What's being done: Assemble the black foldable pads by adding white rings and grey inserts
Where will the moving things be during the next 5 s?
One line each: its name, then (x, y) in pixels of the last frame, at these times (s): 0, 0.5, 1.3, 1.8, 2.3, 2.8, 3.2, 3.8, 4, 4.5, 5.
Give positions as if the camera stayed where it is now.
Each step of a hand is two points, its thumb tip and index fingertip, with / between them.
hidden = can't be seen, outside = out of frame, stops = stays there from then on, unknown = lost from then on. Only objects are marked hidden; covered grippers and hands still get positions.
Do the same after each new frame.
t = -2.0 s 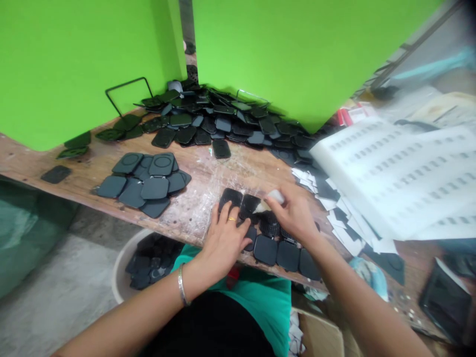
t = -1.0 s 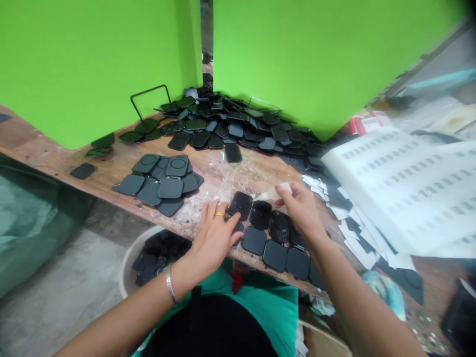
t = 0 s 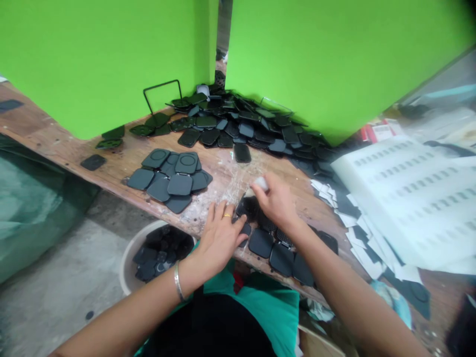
small white glue bottle: (257, 185) (291, 195) outside outside stops
white ring: hidden hidden hidden hidden hidden hidden (358, 237) (332, 239) stops
left hand: (244, 234)/(245, 215) (243, 229)/(244, 216) (274, 241)/(277, 228) (277, 241)/(279, 229) (273, 242)/(277, 232) (278, 240)/(283, 233) (324, 279)/(330, 259) (330, 288)/(328, 260) (327, 287)/(328, 260) (327, 271)/(327, 244) (332, 272)/(334, 244)
right hand: (253, 185)/(259, 190) (290, 189)/(293, 196) outside outside (429, 193)/(415, 190) (418, 176)/(420, 176) (364, 229)/(361, 234) (341, 236)/(339, 241) (345, 233)/(338, 238) (421, 186)/(409, 184) (414, 186)/(413, 183)

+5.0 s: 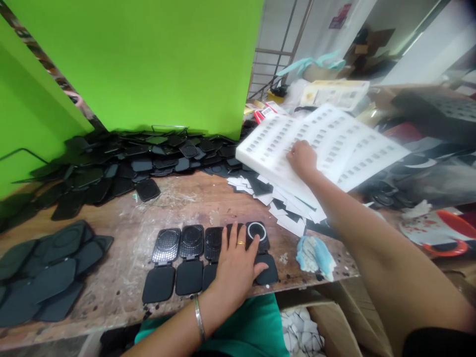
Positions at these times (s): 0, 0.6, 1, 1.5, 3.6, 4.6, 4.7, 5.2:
white ring: hidden (249, 213) (238, 231) stops
left hand: (265, 265)/(258, 237) (256, 281)/(242, 249) (252, 281)/(240, 252) (252, 281)/(240, 252) (201, 278)/(202, 258) (213, 280)/(211, 259) (211, 277)/(210, 259) (204, 272)/(205, 252)
right hand: (291, 154)/(290, 152) (253, 209)/(253, 208) (242, 225)/(241, 226) (244, 225)/(241, 227) unknown

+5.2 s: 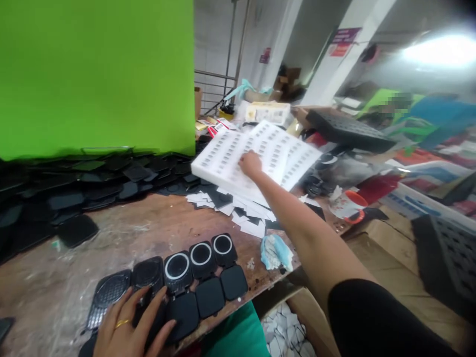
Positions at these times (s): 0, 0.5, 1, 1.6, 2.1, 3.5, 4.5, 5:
white ring: hidden (195, 194) (149, 278) stops
white ring: hidden hidden hidden hidden hidden (90, 316) (102, 301) (102, 301)
right hand: (243, 162)/(241, 162) (202, 189)/(198, 190) (154, 265)/(158, 266) (162, 254)/(156, 260) (258, 163)/(256, 166) (118, 282)/(113, 294) (174, 253)/(173, 254) (220, 211)/(225, 209)

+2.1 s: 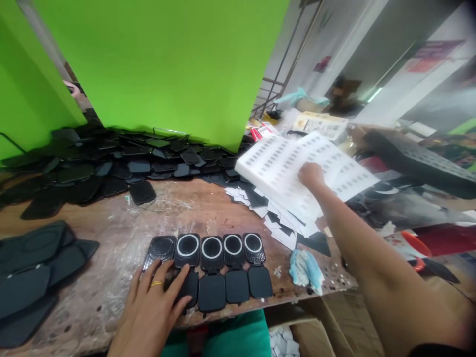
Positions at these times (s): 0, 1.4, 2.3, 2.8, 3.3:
white ring: hidden (151, 259) (160, 251) stops
left hand: (183, 288)/(186, 269) (163, 305)/(160, 277) (159, 291)/(157, 268) (200, 298)/(205, 290) (203, 310)/(204, 323)
right hand: (304, 172)/(299, 174) (167, 241)/(162, 249) (213, 232)/(211, 233) (254, 208)/(259, 207) (251, 210)/(258, 209)

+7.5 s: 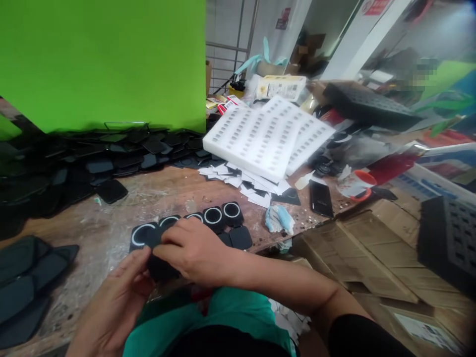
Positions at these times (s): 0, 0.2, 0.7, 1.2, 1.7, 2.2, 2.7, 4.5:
grey square insert with circle: (161, 266) (165, 266) (176, 250) (177, 249) (159, 257) (103, 329) (125, 336) (102, 345)
grey square insert with circle: (160, 236) (167, 231) (166, 227) (161, 232) (127, 239) (143, 245) (164, 275) (152, 257)
white backing paper: hidden hidden (164, 250) (164, 261) (142, 264) (143, 288) (169, 297) hidden
left hand: (158, 248)/(158, 252) (162, 247)/(155, 257) (161, 246)/(156, 255) (159, 252)/(157, 261) (122, 259)/(119, 260) (136, 271)/(139, 264) (161, 271)/(166, 263) (146, 274)/(152, 259)
right hand: (161, 258)/(160, 255) (159, 262)/(168, 259) (174, 262)/(162, 258) (177, 260)/(166, 269) (172, 262)/(169, 262) (142, 265)/(134, 269) (159, 269)/(158, 273) (182, 267)/(167, 244)

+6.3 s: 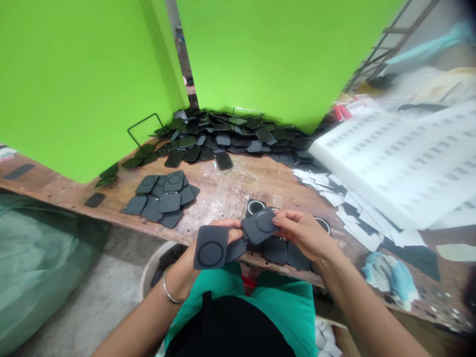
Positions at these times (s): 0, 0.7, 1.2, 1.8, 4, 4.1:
grey square insert with circle: (210, 248) (215, 251) (215, 253) (217, 258) hidden hidden
left hand: (246, 230)/(247, 225) (251, 235)/(252, 229) (250, 234)/(250, 232) (249, 234)/(253, 239) unknown
right hand: (272, 219)/(280, 227) (274, 224)/(284, 233) (273, 226)/(284, 235) (272, 228)/(276, 238) outside/(474, 328) outside

